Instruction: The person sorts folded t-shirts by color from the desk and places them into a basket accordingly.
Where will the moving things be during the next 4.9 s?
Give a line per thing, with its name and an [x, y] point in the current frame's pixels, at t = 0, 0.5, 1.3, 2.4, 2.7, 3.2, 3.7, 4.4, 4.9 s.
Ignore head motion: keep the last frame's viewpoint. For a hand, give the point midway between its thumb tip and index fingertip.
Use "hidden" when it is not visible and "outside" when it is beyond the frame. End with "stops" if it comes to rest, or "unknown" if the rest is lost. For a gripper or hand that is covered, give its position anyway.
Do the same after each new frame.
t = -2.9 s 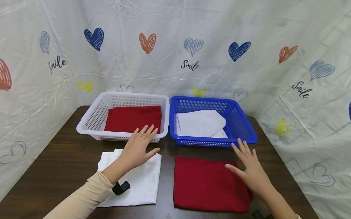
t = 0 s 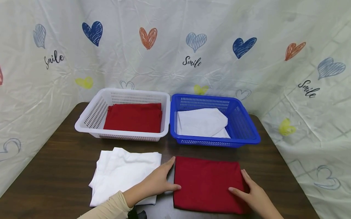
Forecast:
left hand: [183, 172] [183, 175] [183, 175] [182, 174] [183, 172] [186, 173] [186, 173] [189, 176] [187, 173]
right hand: [241, 178] [244, 180] [244, 180] [238, 188] [237, 189] [237, 189] [237, 188] [235, 189] [237, 185]

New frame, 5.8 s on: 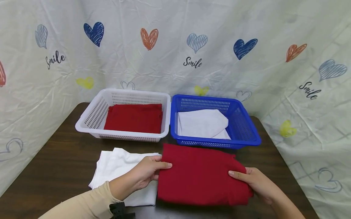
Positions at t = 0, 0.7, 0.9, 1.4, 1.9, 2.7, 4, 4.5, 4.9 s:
folded red t-shirt: [201, 175] [191, 160] [188, 156] [179, 146] [173, 138] [162, 121] [143, 104] [136, 101] [129, 97]
left hand: [177, 163] [164, 148] [161, 145] [154, 135] [147, 127] [139, 111] [121, 93] [114, 90] [107, 86]
right hand: [235, 177] [226, 161] [222, 157] [214, 148] [207, 140] [195, 122] [175, 102] [167, 99] [160, 96]

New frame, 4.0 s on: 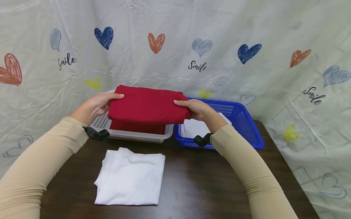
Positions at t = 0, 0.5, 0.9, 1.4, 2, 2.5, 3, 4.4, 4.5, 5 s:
folded red t-shirt: [149, 105] [142, 102] [135, 98] [133, 96] [133, 101] [133, 109] [133, 112] [135, 117] stops
left hand: [128, 94] [122, 91] [115, 88] [113, 86] [114, 91] [115, 99] [117, 102] [119, 109] stops
right hand: [180, 104] [172, 100] [165, 97] [163, 95] [161, 99] [159, 106] [159, 110] stops

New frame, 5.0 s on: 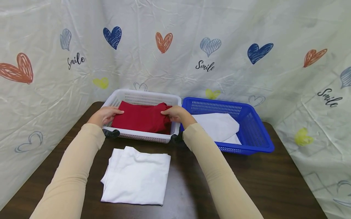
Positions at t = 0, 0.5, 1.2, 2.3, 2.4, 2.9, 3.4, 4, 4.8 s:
left hand: [127, 109] [127, 110] [126, 109] [121, 109] [120, 108] [118, 110] [119, 119] [113, 138] [109, 154]
right hand: [165, 113] [165, 112] [173, 111] [179, 114] [180, 114] [181, 120] [180, 127] [185, 143] [180, 167]

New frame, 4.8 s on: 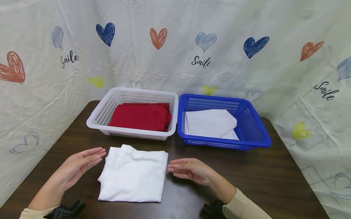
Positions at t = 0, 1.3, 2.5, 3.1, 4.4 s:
left hand: [104, 154] [107, 164] [110, 167] [114, 166] [120, 166]
right hand: [177, 165] [174, 171] [172, 166] [166, 165] [160, 166]

